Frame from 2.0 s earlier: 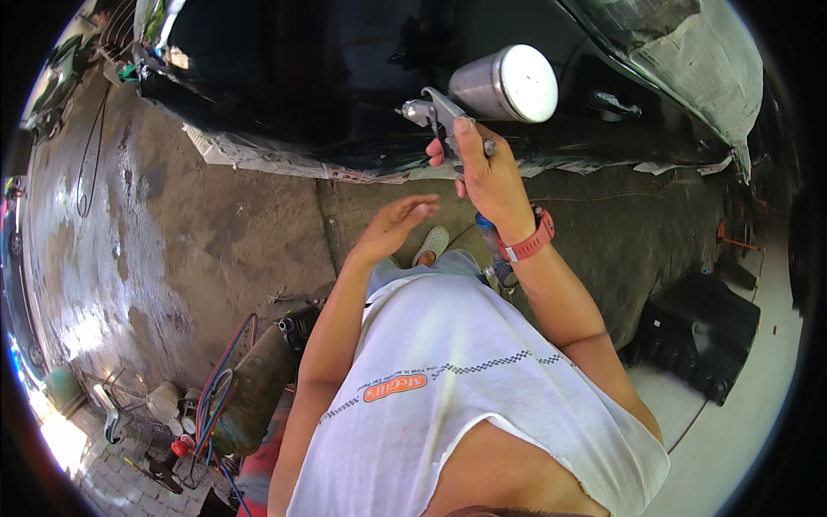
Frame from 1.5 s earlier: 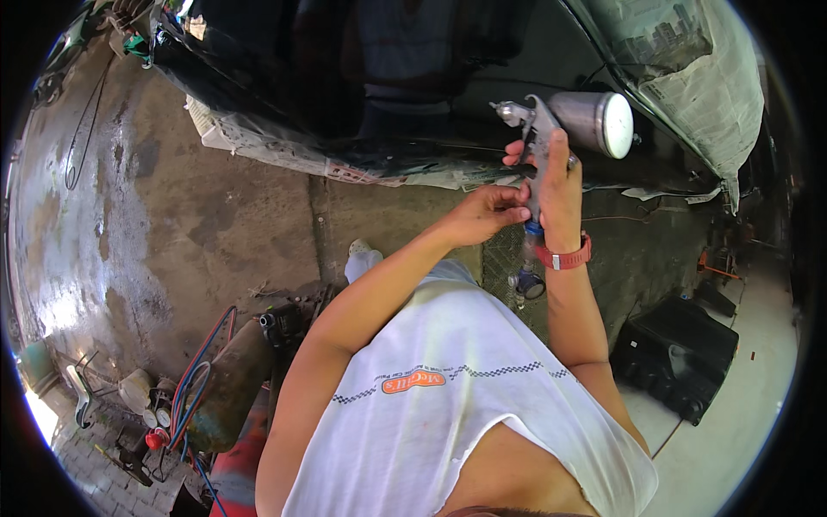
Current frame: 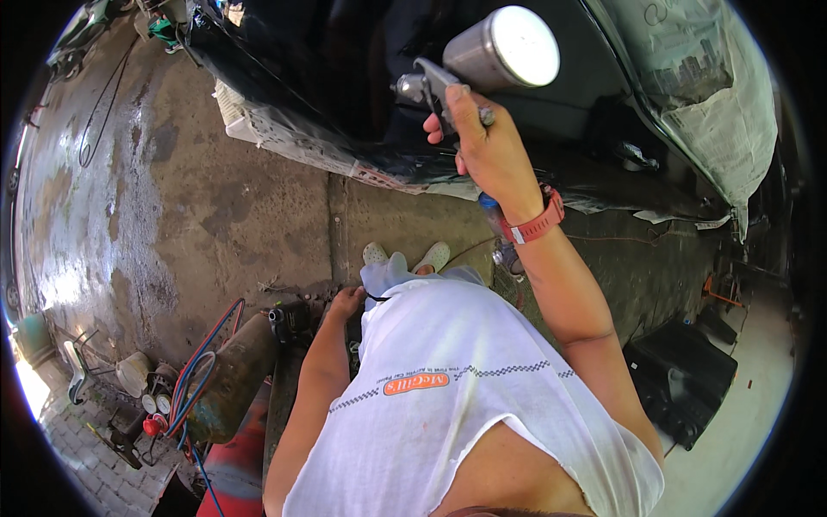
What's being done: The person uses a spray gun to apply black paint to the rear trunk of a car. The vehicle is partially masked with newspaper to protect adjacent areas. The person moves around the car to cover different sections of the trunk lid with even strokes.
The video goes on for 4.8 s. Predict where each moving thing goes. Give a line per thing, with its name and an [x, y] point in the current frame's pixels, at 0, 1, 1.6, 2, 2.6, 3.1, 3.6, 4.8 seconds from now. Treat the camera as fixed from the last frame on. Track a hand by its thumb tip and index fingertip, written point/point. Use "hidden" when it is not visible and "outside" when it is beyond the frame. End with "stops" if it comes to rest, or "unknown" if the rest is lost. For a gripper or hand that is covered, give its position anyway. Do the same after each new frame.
silver paint spray gun with cup: [470, 67] [487, 4] [566, 209] [560, 243] [573, 266] [592, 306] [603, 335] [606, 307]
left hand: [363, 287]/[359, 293] [367, 275]/[359, 277] [404, 297]/[395, 300] [437, 305]/[428, 304] [556, 297]/[549, 302] [557, 335]/[551, 340] [569, 355]/[561, 359] [570, 340]/[564, 343]
right hand: [453, 85]/[435, 110] [473, 24]/[449, 54] [559, 235]/[546, 214] [555, 269]/[543, 247] [587, 288]/[577, 266] [618, 312]/[598, 290] [607, 321]/[588, 309] [603, 308]/[585, 302]

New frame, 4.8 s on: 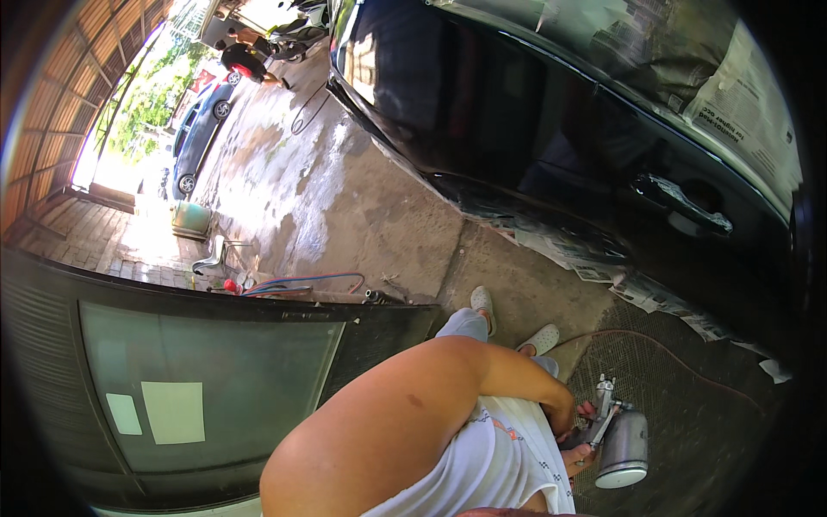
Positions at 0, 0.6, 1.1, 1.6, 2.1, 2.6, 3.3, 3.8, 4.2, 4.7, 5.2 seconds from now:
silver paint spray gun with cup: [615, 434] [629, 394] [610, 364] [599, 341] [571, 315] [536, 220] [455, 114] [426, 106] [424, 93] [467, 113] [431, 119]
left hand: [549, 446]/[546, 447] [565, 413]/[553, 412] [463, 342]/[453, 338] [469, 336]/[457, 343] [495, 337]/[491, 331] [522, 316]/[523, 310] [456, 212]/[475, 212] [442, 191]/[461, 188] [454, 249]/[469, 248] [435, 315]/[436, 322] [440, 292]/[442, 295]
right hand: [596, 424]/[593, 413] [604, 409]/[596, 393] [595, 380]/[587, 356] [581, 360]/[579, 333] [560, 334]/[547, 326] [509, 244]/[511, 224] [413, 127]/[429, 141] [392, 120]/[408, 136] [408, 107]/[421, 122] [452, 121]/[462, 144] [417, 133]/[428, 144]

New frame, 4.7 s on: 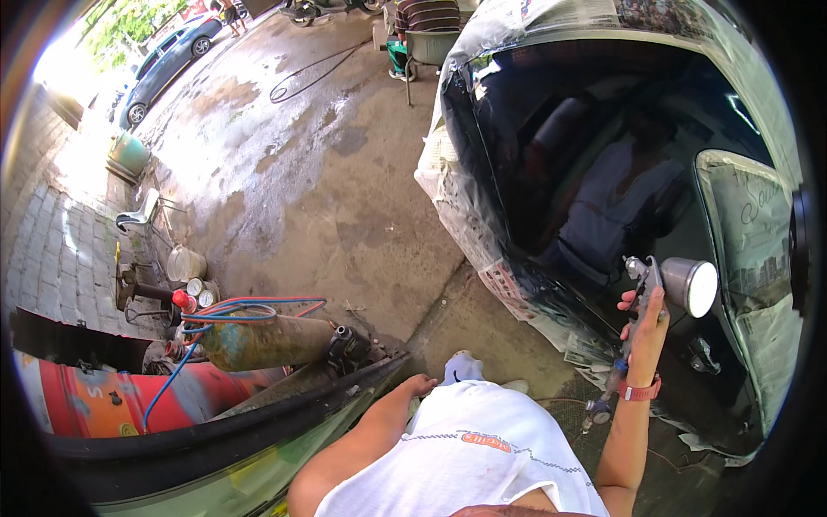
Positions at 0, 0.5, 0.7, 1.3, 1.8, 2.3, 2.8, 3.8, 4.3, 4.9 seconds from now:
silver paint spray gun with cup: [668, 280] [626, 255] [626, 260] [650, 299] [616, 275] [611, 273] [603, 279] [500, 176] [616, 338] [614, 382]
left hand: [439, 382]/[431, 386] [452, 361]/[447, 361] [444, 369]/[438, 368] [436, 373]/[429, 372] [437, 368]/[431, 369] [429, 377]/[423, 377] [439, 373]/[432, 374] [436, 365]/[430, 367] [426, 373]/[419, 372] [445, 378]/[436, 376]
right hand: [661, 285]/[634, 288] [616, 266]/[594, 264] [617, 271]/[593, 274] [635, 306]/[615, 308] [597, 283]/[584, 283] [593, 279]/[578, 283] [581, 289]/[574, 289] [576, 326]/[564, 330] [597, 342]/[593, 333] [600, 395]/[606, 375]

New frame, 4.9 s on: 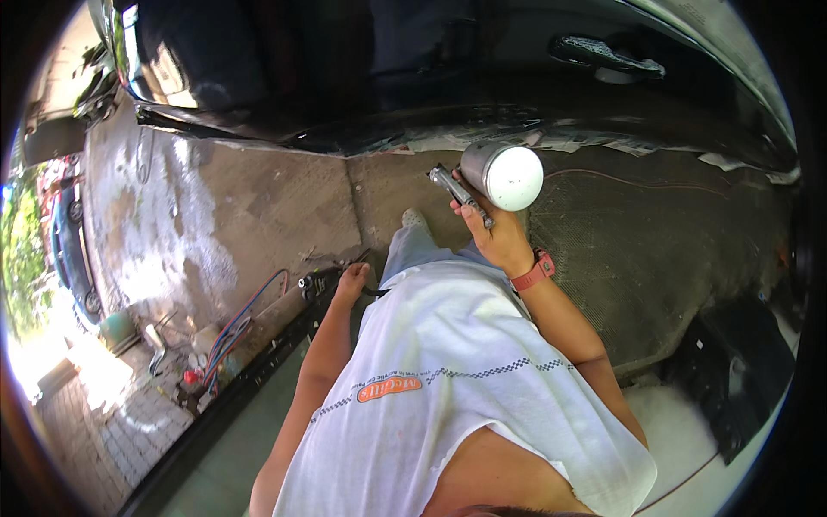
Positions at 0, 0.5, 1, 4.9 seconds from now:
silver paint spray gun with cup: [481, 178] [499, 211] [524, 202] [570, 270]
left hand: [367, 266]/[365, 267] [428, 289]/[420, 285] [411, 241]/[388, 230] [76, 384]/[55, 355]
right hand: [465, 208]/[464, 176] [501, 240]/[490, 226] [527, 236]/[514, 216] [549, 277]/[550, 277]

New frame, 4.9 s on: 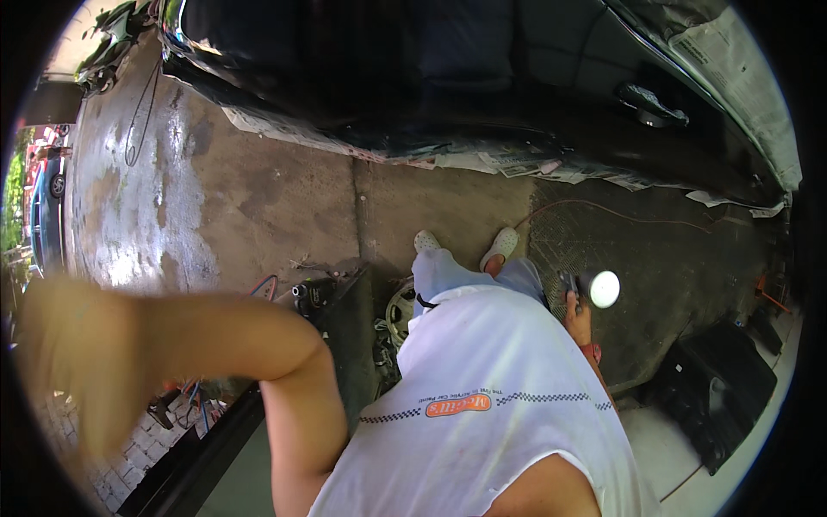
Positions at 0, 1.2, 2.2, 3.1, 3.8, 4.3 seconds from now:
silver paint spray gun with cup: [588, 288] [604, 340] [662, 346] [668, 377] [697, 360] [684, 337]
right hand: [569, 294]/[568, 295] [587, 327]/[583, 328] [662, 338]/[656, 340] [670, 367]/[663, 370] [696, 354]/[693, 356] [682, 336]/[678, 337]

